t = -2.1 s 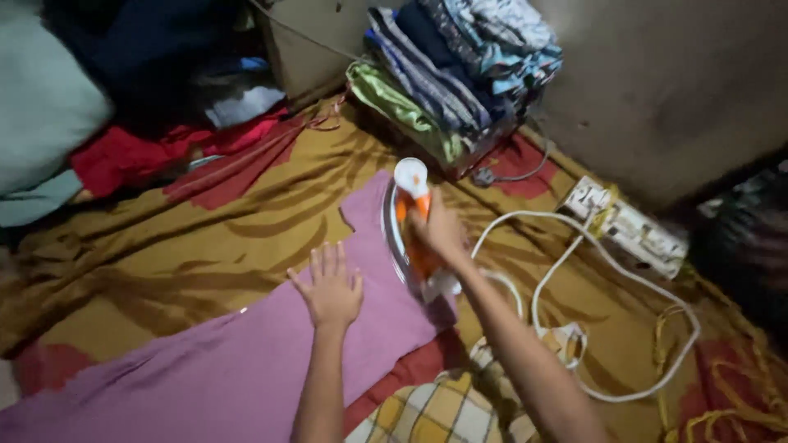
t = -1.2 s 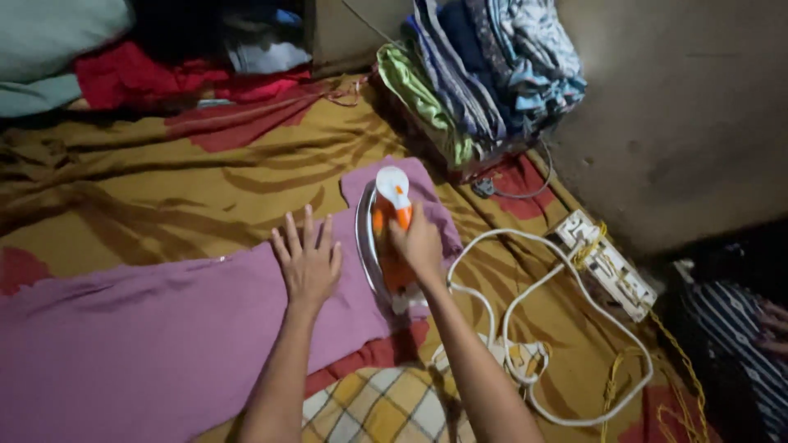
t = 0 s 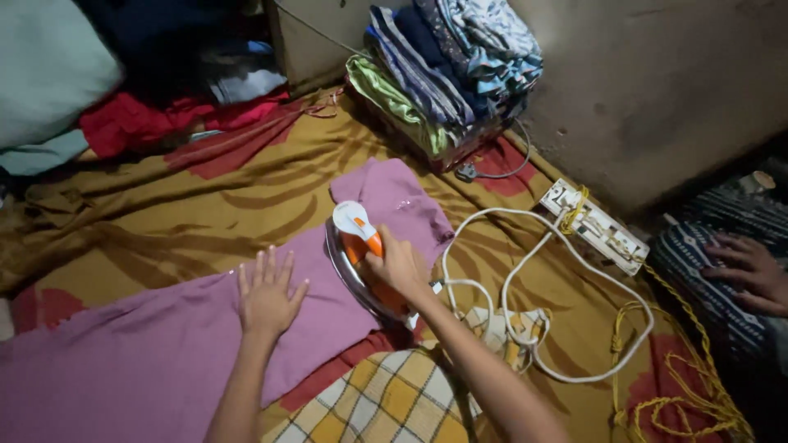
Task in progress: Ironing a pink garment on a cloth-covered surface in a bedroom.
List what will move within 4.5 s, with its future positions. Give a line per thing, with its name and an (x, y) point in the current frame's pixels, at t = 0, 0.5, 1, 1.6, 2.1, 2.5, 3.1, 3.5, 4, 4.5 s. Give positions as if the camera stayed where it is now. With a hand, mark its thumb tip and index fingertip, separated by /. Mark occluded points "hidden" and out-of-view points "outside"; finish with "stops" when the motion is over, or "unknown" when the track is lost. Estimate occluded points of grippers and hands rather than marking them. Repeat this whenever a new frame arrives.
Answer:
orange and white clothes iron: (369, 267) (354, 274) (341, 279) (333, 279) (318, 269) (312, 257) (285, 295) (296, 277) (287, 311) (260, 321)
left hand: (307, 283)/(290, 251) (301, 279)/(287, 250) (295, 280)/(284, 253) (288, 273)/(272, 245) (291, 286)/(276, 259) (302, 315)/(273, 269) (205, 341)/(179, 313) (214, 335)/(183, 310) (227, 328)/(205, 304) (225, 322)/(203, 298)
right hand: (368, 256)/(376, 229) (355, 265)/(364, 235) (344, 269)/(353, 240) (330, 268)/(339, 237) (320, 257)/(329, 240) (300, 239)/(311, 226) (280, 280)/(290, 258) (287, 261)/(298, 215) (283, 298)/(281, 250) (257, 308)/(251, 258)

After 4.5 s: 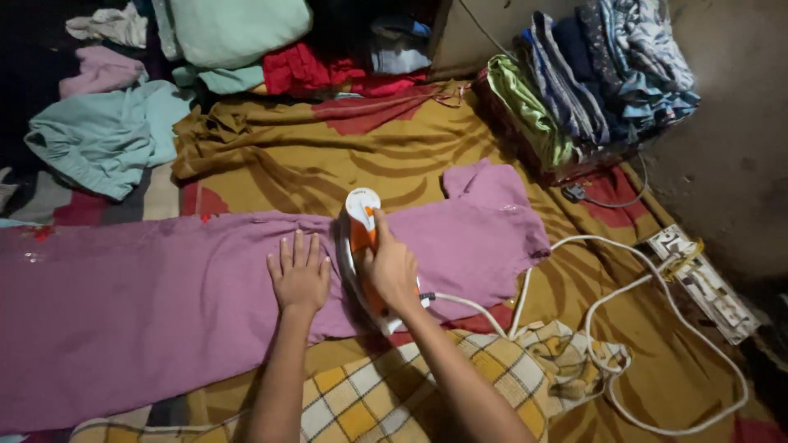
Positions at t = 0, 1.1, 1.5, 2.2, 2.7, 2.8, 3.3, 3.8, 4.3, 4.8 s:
orange and white clothes iron: (371, 262) (332, 259) (328, 318) (300, 285) (290, 324) (287, 311) (271, 309) (242, 325) (224, 285) (222, 356)
left hand: (327, 260)/(314, 233) (283, 296)/(272, 267) (280, 301)/(255, 261) (265, 295)/(237, 259) (257, 319)/(225, 268) (255, 316)/(220, 266) (225, 285)/(215, 262) (209, 278)/(204, 258) (170, 286)/(127, 277) (157, 291)/(128, 270)
right hand: (370, 250)/(377, 207) (327, 245)/(332, 199) (326, 303)/(325, 253) (303, 269)/(300, 224) (292, 315)/(286, 266) (294, 302)/(287, 252) (276, 295)/(269, 248) (246, 316)/(231, 265) (226, 273)/(212, 221) (231, 350)/(212, 289)

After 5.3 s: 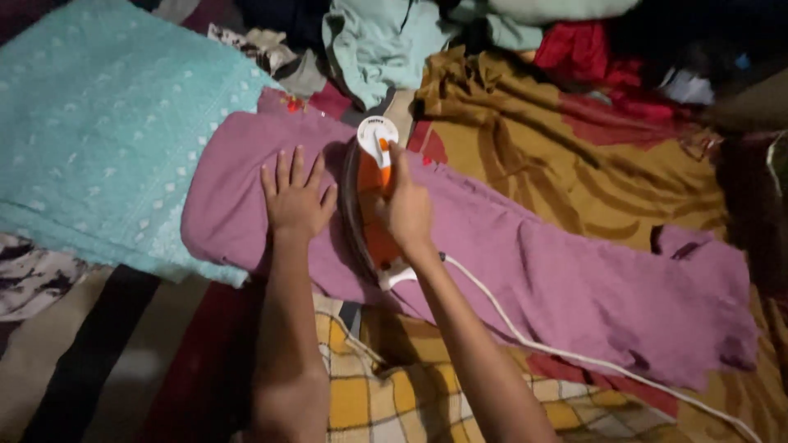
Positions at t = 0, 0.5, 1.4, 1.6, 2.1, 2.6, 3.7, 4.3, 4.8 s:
orange and white clothes iron: (378, 207) (368, 267) (322, 227) (313, 239) (312, 178) (306, 240) (372, 243) (423, 227) (439, 230)
left hand: (333, 188)/(319, 154) (312, 183)/(311, 164) (262, 178)/(255, 147) (257, 175)/(255, 149) (251, 169)/(251, 146) (259, 174)/(249, 146) (274, 201)/(260, 171) (350, 202)/(350, 171) (366, 222)/(346, 173)
right hand: (386, 195)/(394, 144) (369, 270)/(381, 207) (319, 221)/(335, 165) (315, 242)/(320, 178) (300, 154)/(325, 104) (316, 250)/(308, 179) (383, 242)/(369, 183) (427, 215)/(439, 197) (455, 230)/(462, 214)

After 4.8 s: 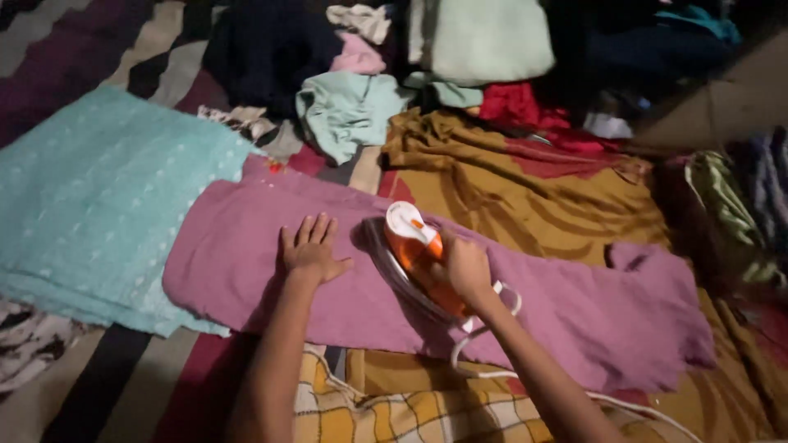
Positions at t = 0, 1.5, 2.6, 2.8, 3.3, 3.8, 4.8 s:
orange and white clothes iron: (425, 265) (478, 335) (500, 353) (486, 333) (489, 262) (498, 343) (494, 290)
left hand: (355, 262)/(334, 218) (369, 252)/(374, 220) (373, 255)/(380, 231) (398, 255)/(397, 231) (397, 259)/(390, 233) (395, 260)/(389, 233) (387, 260)/(381, 234)
right hand: (439, 263)/(444, 248) (468, 333)/(491, 318) (489, 349)/(505, 336) (474, 318)/(501, 319) (477, 248)/(498, 243) (497, 348)/(514, 335) (505, 288)/(511, 278)

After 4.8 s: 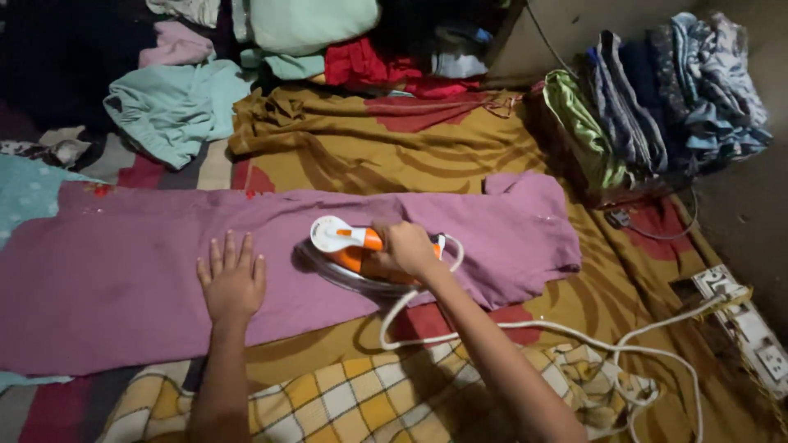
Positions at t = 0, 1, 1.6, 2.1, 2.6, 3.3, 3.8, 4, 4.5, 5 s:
orange and white clothes iron: (366, 256) (397, 247) (382, 290) (327, 246) (360, 268) (375, 236) (399, 216) (400, 216) (422, 237) (428, 229)
left hand: (260, 260)/(246, 236) (266, 261)/(251, 236) (266, 263)/(250, 240) (266, 253)/(248, 236) (288, 255)/(275, 230) (281, 252)/(268, 226) (289, 257)/(278, 229) (289, 254)/(277, 226) stops
right hand: (375, 250)/(379, 239) (393, 235)/(420, 230) (374, 282)/(392, 270) (317, 218)/(342, 220) (349, 251)/(357, 246) (370, 220)/(385, 204) (392, 188)/(411, 192) (393, 195)/(413, 193) (416, 216)/(434, 212) (428, 210)/(443, 197)

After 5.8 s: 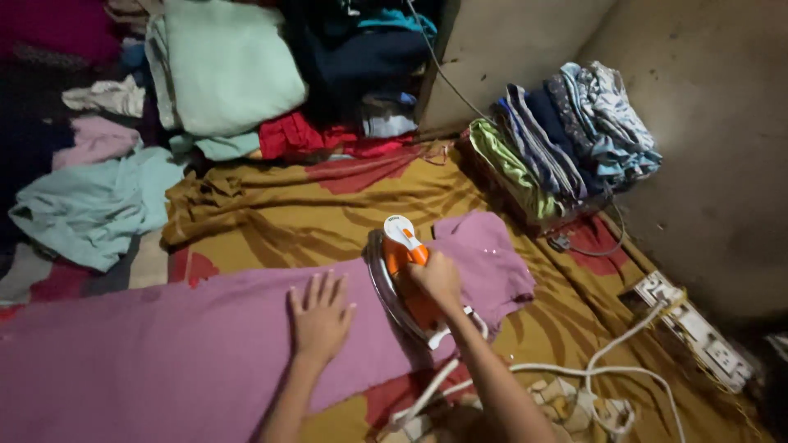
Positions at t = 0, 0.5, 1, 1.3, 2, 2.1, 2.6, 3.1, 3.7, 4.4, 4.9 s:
orange and white clothes iron: (410, 282) (446, 313) (439, 287) (426, 263) (444, 304) (445, 299) (435, 281) (461, 328) (441, 288) (428, 320) (387, 316)
left hand: (352, 305)/(342, 274) (364, 297)/(347, 265) (363, 299)/(345, 267) (368, 304)/(347, 270) (365, 309)/(339, 264) (364, 315)/(337, 265) (369, 321)/(342, 271) (371, 320)/(344, 270) (371, 320)/(343, 270) (369, 313)/(340, 267) (327, 278)/(307, 260)
right hand: (411, 265)/(419, 253) (450, 298)/(457, 282) (445, 275)/(451, 265) (431, 253)/(442, 252) (450, 304)/(462, 286) (450, 291)/(463, 287) (438, 267)/(448, 254) (461, 316)/(474, 300) (446, 273)/(456, 261) (427, 310)/(437, 297) (385, 306)/(397, 290)

